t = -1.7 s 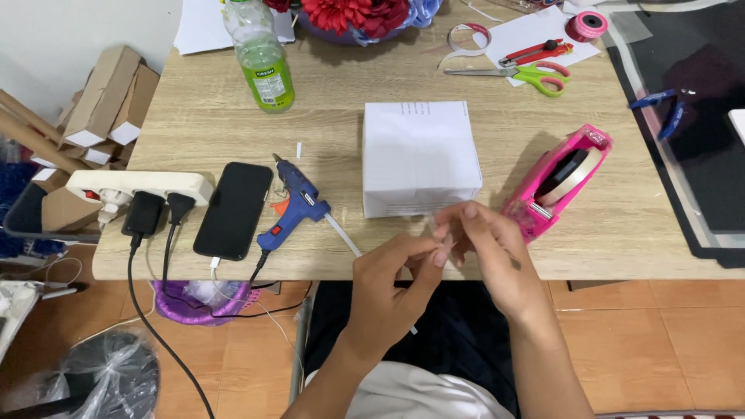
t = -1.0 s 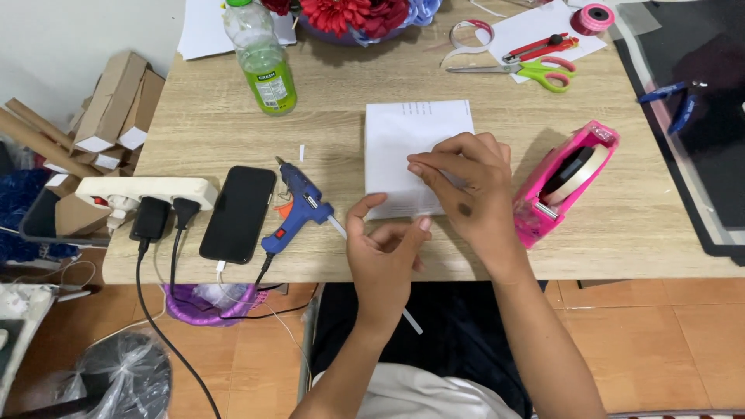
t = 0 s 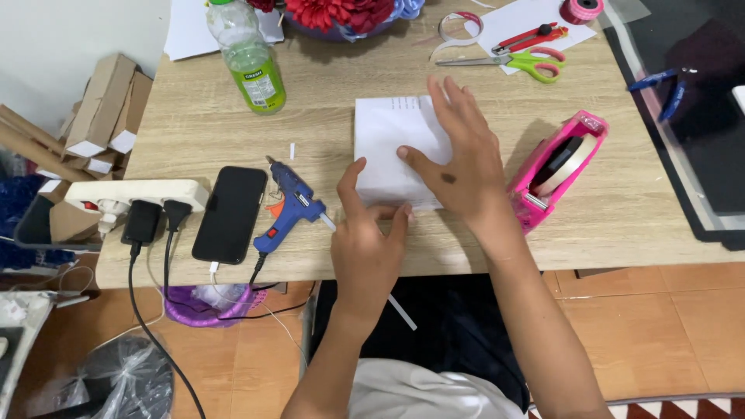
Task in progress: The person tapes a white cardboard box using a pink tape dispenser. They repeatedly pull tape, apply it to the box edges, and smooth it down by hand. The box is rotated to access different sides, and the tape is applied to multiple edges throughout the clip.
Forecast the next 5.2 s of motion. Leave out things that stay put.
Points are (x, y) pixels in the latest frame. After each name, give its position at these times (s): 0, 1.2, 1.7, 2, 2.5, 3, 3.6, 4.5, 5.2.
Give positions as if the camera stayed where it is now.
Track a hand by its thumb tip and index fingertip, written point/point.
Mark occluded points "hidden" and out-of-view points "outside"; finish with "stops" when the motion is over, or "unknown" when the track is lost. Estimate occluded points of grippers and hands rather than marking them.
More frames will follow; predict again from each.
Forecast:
white cardboard box: (406, 154) (408, 152) (411, 151) (416, 146) (416, 146) (416, 146) (409, 135) (407, 160) (407, 160)
pink tape dispenser: (556, 170) (556, 170) (556, 170) (556, 170) (569, 171) (550, 186) (558, 174) stops
strip of clear tape: hidden hidden hidden hidden hidden (496, 226) (469, 234) (417, 250) (421, 243)
left hand: (401, 210)/(366, 165) (415, 204)/(376, 162) (406, 197)/(381, 153) (403, 188)/(403, 127) (557, 199)/(565, 135) (442, 241)/(452, 236) (399, 221)/(404, 205) (411, 260)/(396, 260) (398, 266)/(405, 253)
right hand: (399, 150)/(432, 81) (399, 141)/(408, 113) (408, 142)/(421, 119) (531, 207)/(568, 200) (519, 227)/(541, 227) (523, 229)/(541, 227) (455, 208)/(473, 153) (433, 249)/(426, 241) (448, 251)/(445, 238)

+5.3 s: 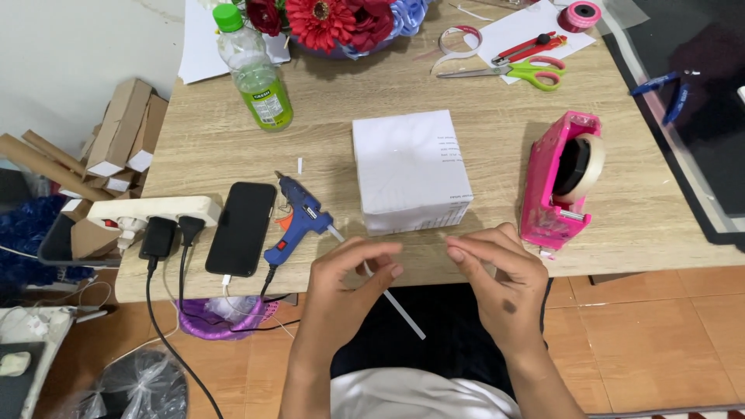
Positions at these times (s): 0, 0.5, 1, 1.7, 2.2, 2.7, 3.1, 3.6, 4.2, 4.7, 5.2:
strip of clear tape: (424, 242) (413, 209) (410, 206) (407, 206) (407, 206) (405, 205) stops
left hand: (400, 268)/(404, 251) (378, 226)/(358, 212) (371, 214)/(366, 232) (372, 213)/(360, 234) (374, 214)/(355, 229) (369, 207)/(353, 215) (368, 210)/(342, 196) (370, 211)/(344, 205) (369, 206)/(334, 181) (353, 201)/(342, 170) (384, 244)/(398, 203)
right hand: (451, 250)/(448, 240) (445, 214)/(447, 201) (440, 206)/(442, 193) (434, 203)/(440, 186) (435, 201)/(441, 185) (436, 202)/(440, 196) stops

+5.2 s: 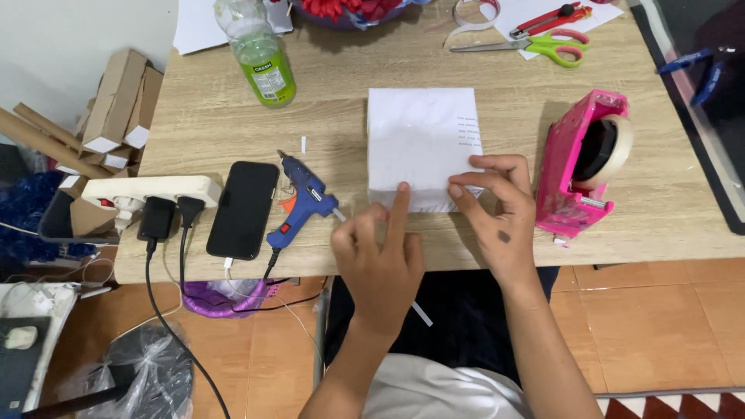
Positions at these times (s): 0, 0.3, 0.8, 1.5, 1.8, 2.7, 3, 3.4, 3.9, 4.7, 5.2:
pink tape dispenser: (581, 163) (581, 163) (581, 163) (581, 163) (581, 163) (581, 163) (581, 163) (581, 163) (608, 151) (590, 160) (603, 145)
strip of clear tape: hidden hidden hidden hidden hidden hidden hidden hidden hidden (536, 206) (444, 258)
left hand: (393, 232)/(409, 188) (427, 232)/(451, 184) (376, 240)/(381, 186) (363, 226)/(381, 177) (369, 220)/(388, 180) (406, 228)/(431, 184) (403, 233)/(402, 180) (528, 236)/(561, 201) (631, 165)/(631, 79) (488, 224)/(482, 221) (444, 256)/(425, 277)
right hand: (450, 186)/(454, 177) (454, 188)/(455, 176) (450, 200)/(483, 150) (448, 203)/(463, 160) (453, 204)/(459, 167) (450, 199)/(450, 187) (452, 199)/(451, 187) (624, 224)/(652, 207) (589, 215)/(600, 200) (583, 209)/(605, 199) (429, 274)/(421, 236)

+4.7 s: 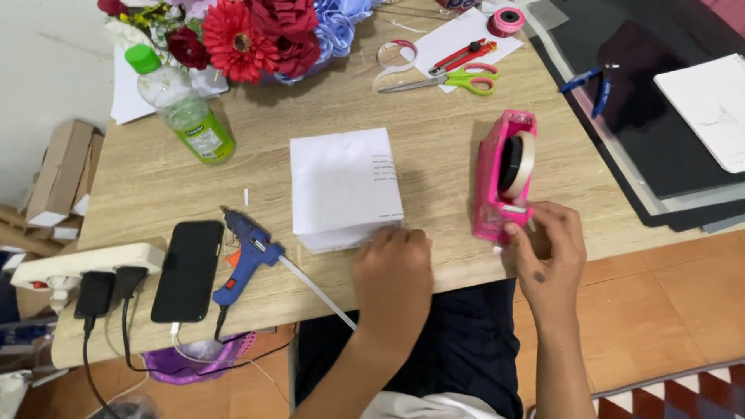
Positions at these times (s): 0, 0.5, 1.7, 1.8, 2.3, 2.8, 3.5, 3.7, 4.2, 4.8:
white cardboard box: (346, 189) (346, 189) (346, 189) (346, 189) (346, 189) (346, 189) (346, 189) (349, 186) (348, 183) (362, 199)
pink tape dispenser: (505, 177) (511, 162) stops
strip of clear tape: (463, 226) (374, 290) (408, 272) (399, 278) (349, 228) (317, 201) (334, 198) (333, 194) (331, 188) (362, 205)
left hand: (424, 248)/(418, 247) (372, 290)/(360, 312) (370, 290)/(388, 272) (370, 291)/(368, 248) (311, 258)/(319, 246) (287, 234)/(290, 225) (308, 229)/(259, 222) (310, 226)/(264, 226) (301, 217)/(279, 216) (360, 259)/(336, 239)
right hand: (506, 223)/(522, 211) (363, 309)/(351, 272) (433, 277)/(431, 272) (430, 274)/(426, 270) (385, 206)/(385, 205) (346, 172)/(346, 177) (367, 170)/(361, 161) (364, 167)/(356, 159) (366, 166)/(361, 158) (370, 157)/(356, 118)

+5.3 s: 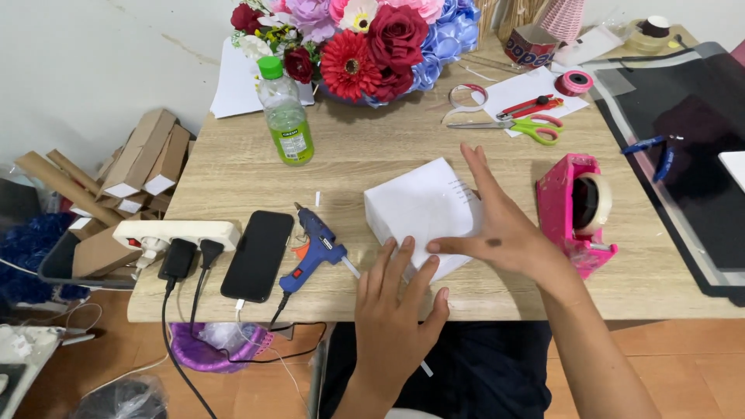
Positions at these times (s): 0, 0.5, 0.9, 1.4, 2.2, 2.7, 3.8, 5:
pink tape dispenser: (575, 213) (575, 213) (575, 213) (603, 214) (623, 237) (605, 240) stops
strip of clear tape: hidden hidden hidden hidden hidden (581, 270) (469, 292) (441, 252)
left hand: (442, 286)/(437, 263) (448, 273)/(436, 260) (488, 267)/(458, 214) (578, 272)/(598, 223) (611, 276)/(611, 236) (531, 265)/(543, 300) (462, 315)/(398, 245) (419, 266)/(407, 226)
right hand: (428, 248)/(463, 142) (441, 196)/(440, 162) (481, 201)/(470, 179) (582, 263)/(591, 248) (566, 282)/(583, 281) (567, 287)/(582, 280) (486, 275)/(478, 275) (469, 229)/(461, 226)

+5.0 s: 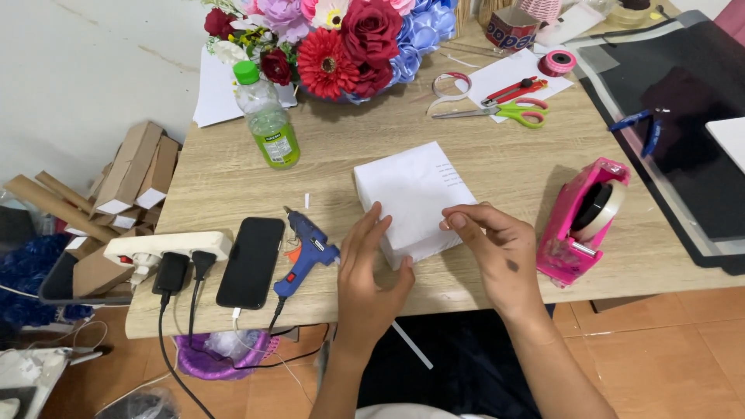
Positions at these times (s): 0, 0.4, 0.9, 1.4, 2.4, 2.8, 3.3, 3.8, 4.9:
pink tape dispenser: (582, 221) (582, 221) (582, 221) (582, 221) (582, 221) (582, 221) (582, 221) (598, 212) (600, 215)
left hand: (406, 258)/(390, 219) (414, 265)/(385, 223) (422, 247)/(412, 237) (415, 243)/(392, 213) (433, 261)/(422, 241) (444, 247)/(425, 215) (448, 232)/(480, 210) (602, 223)/(589, 194) (479, 286)/(466, 301)
right hand: (452, 217)/(445, 215) (444, 214)/(439, 209) (437, 216)/(434, 212) (438, 210)/(434, 208) (441, 198)/(466, 149) (455, 196)/(453, 162) (577, 253)/(591, 244) (568, 263)/(584, 256) (505, 305)/(542, 269)

